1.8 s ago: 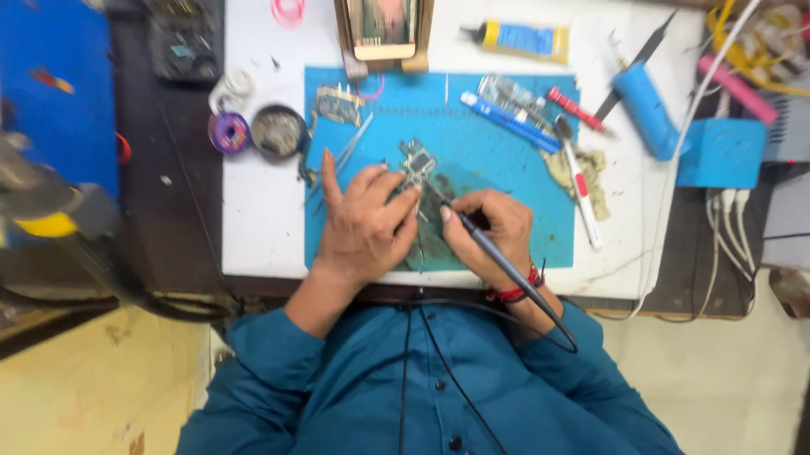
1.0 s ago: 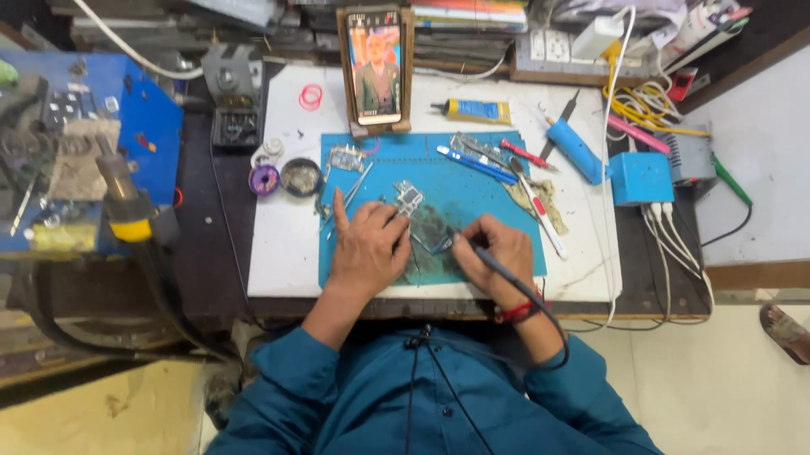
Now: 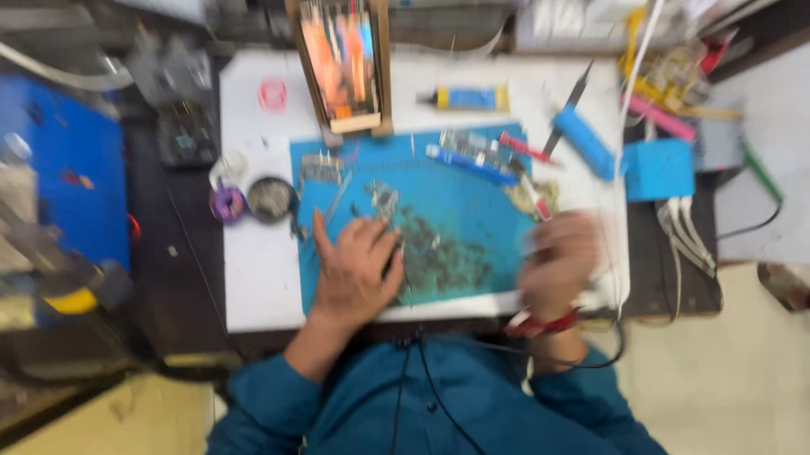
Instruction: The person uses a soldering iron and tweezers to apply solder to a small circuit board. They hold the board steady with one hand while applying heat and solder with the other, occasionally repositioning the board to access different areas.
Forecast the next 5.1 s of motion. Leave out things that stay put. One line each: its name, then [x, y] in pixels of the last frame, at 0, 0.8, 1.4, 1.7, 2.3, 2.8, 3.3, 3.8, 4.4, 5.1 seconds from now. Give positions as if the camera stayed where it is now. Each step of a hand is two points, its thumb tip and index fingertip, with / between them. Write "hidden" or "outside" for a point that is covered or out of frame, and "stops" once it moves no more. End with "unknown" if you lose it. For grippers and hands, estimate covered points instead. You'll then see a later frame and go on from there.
grey soldering iron: [498, 283] [514, 211] [523, 200] [522, 194] [528, 193] [524, 205] [513, 207] stops
small phone circuit board with long arm: [382, 206] [419, 123] [428, 104] [426, 97] [423, 95] [422, 97] [424, 104] stops
left hand: [399, 256]/[395, 235] [426, 190]/[420, 154] [435, 175]/[427, 131] [434, 169]/[426, 125] [421, 153]/[415, 111] [410, 144]/[416, 118] [409, 152]/[416, 132] stops
right hand: [565, 229]/[550, 245] [467, 177]/[482, 171] [471, 160]/[486, 156] [470, 154]/[484, 148] [481, 150]/[498, 145] [471, 156]/[489, 152] [457, 156]/[475, 154] stops

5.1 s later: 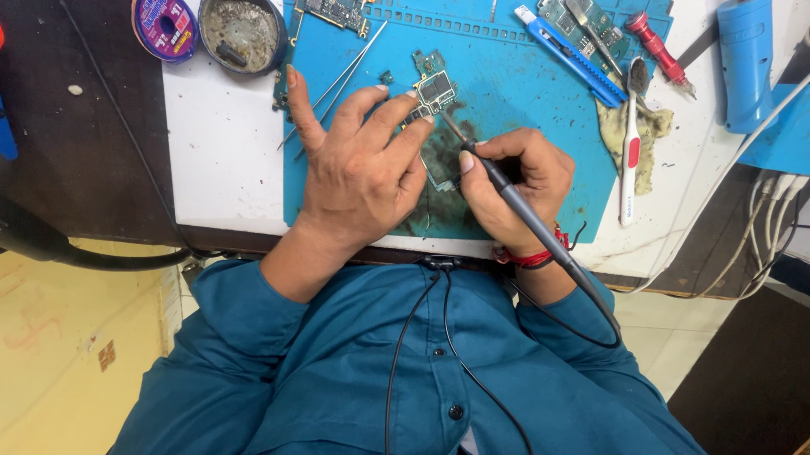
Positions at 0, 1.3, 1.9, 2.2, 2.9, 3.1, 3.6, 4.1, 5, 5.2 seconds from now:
grey soldering iron: [521, 209] [518, 211] [519, 209] [527, 206] [525, 204] [519, 208] [526, 205] [546, 199] [552, 162] [552, 162]
right hand: [466, 153]/[486, 153] [463, 155]/[482, 154] [464, 155]/[481, 154] [476, 147]/[496, 147] [475, 145]/[494, 144] [471, 150]/[488, 150] [478, 143]/[496, 142] [502, 134]/[517, 136] [615, 128]/[625, 114] [682, 96]/[687, 74]

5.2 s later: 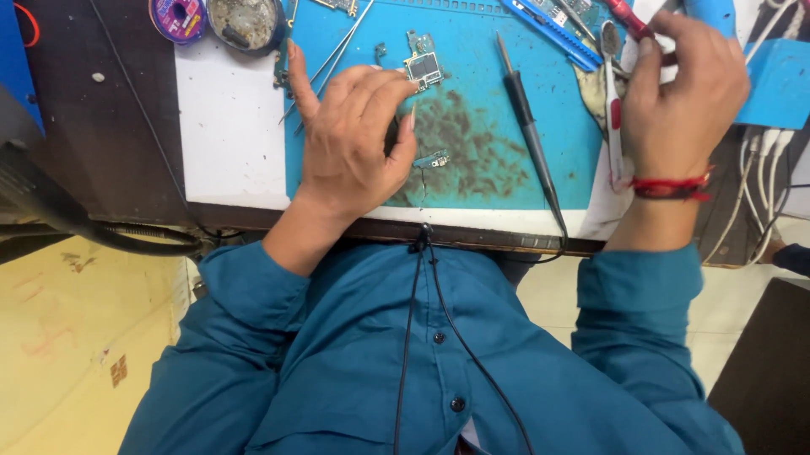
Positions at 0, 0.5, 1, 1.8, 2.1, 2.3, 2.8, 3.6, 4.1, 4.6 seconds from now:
metal tweezers: [333, 61] [337, 59] [488, 169] [493, 168] [488, 170] [491, 171] [484, 181] [473, 190] [479, 175] [494, 174]
round flux tin: [246, 19] [246, 19] [246, 19] [385, 111] [400, 122] [401, 124] [401, 125] [403, 127] [399, 120] [313, 52]
left hand: [404, 119]/[412, 86] [316, 99]/[310, 80] [391, 157]/[383, 137] [418, 144]/[361, 66] [429, 155]/[375, 85] [425, 158]/[376, 90] [426, 155]/[378, 91] [423, 160]/[382, 93] [420, 152]/[372, 81] [418, 149]/[418, 107]
right hand: [655, 59]/[657, 35] [557, 138]/[566, 127] [457, 166]/[443, 152] [451, 162]/[460, 136] [446, 157]/[452, 137] [447, 158]/[454, 140] [439, 167]/[448, 148] [425, 171]/[432, 155] [444, 172]/[453, 154] [460, 156]/[473, 140]

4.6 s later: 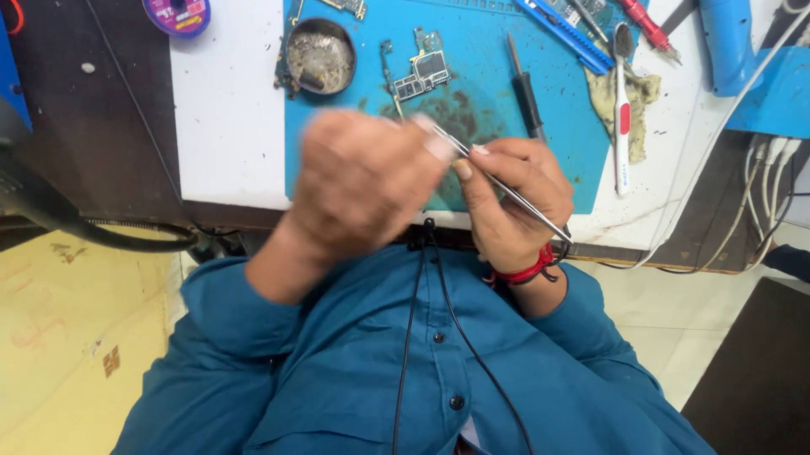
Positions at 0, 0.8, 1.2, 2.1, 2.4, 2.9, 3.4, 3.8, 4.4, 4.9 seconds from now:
grey soldering iron: [534, 126] [542, 137] [628, 118] [519, 169] [515, 179] [510, 177] [503, 180] stops
metal tweezers: [500, 185] [341, 117] [345, 100] [367, 104] stops
left hand: [424, 162]/[426, 123] [394, 115]/[391, 90] [397, 105]/[393, 83] [404, 96]/[399, 90] stops
right hand: [466, 167]/[480, 152] [541, 162]/[557, 141] [626, 148]/[625, 121] [500, 140]/[512, 130] [488, 147]/[506, 147] [482, 149]/[500, 149] [475, 150]/[494, 149] stops

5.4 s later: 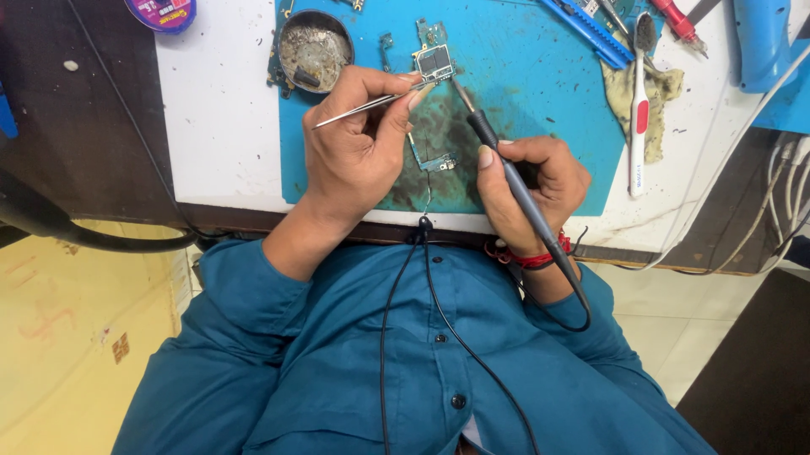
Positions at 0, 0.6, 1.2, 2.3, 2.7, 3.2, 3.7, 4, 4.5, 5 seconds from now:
grey soldering iron: [516, 182] [511, 184] [518, 181] [507, 186] [504, 186] [504, 185] [505, 184] [504, 184] [510, 185] [543, 179]
metal tweezers: [372, 105] [374, 105] [344, 99] [354, 101] stops
left hand: [414, 94]/[403, 90] [414, 94]/[404, 90] [397, 88]/[387, 82] [401, 88]/[392, 90] [401, 89]/[393, 89] [402, 88]/[394, 88] [402, 87]/[391, 87] [405, 88]/[392, 86] [403, 87]/[392, 87] [399, 90]/[390, 84]
right hand: [488, 149]/[507, 149] [484, 151]/[504, 150] [489, 148]/[507, 142] [472, 152]/[490, 148] [472, 153]/[488, 147] [471, 152]/[488, 147] [471, 151]/[488, 145] [469, 151]/[488, 144] [481, 154]/[496, 146] [502, 148]/[513, 125]

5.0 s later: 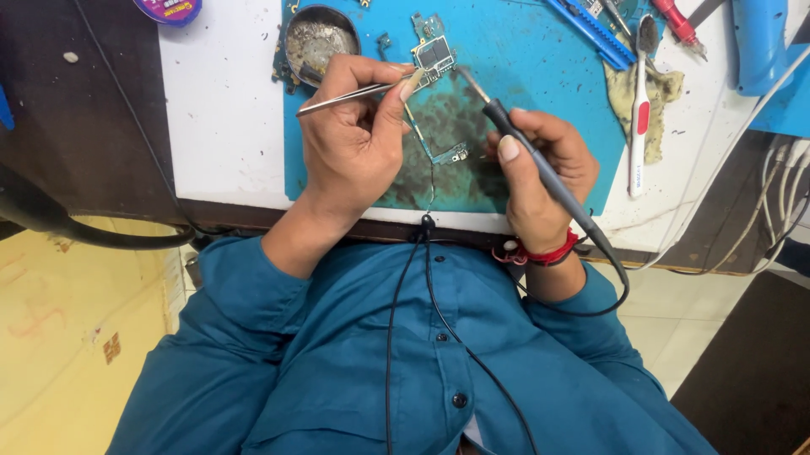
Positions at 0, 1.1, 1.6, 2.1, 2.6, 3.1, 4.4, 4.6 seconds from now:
grey soldering iron: [547, 174] [509, 175] [509, 175] [523, 179] [510, 173] stops
right hand: [507, 143]/[517, 121] [466, 131]/[481, 127] [466, 131]/[479, 127] [478, 130]/[494, 120] [468, 131]/[482, 124] stops

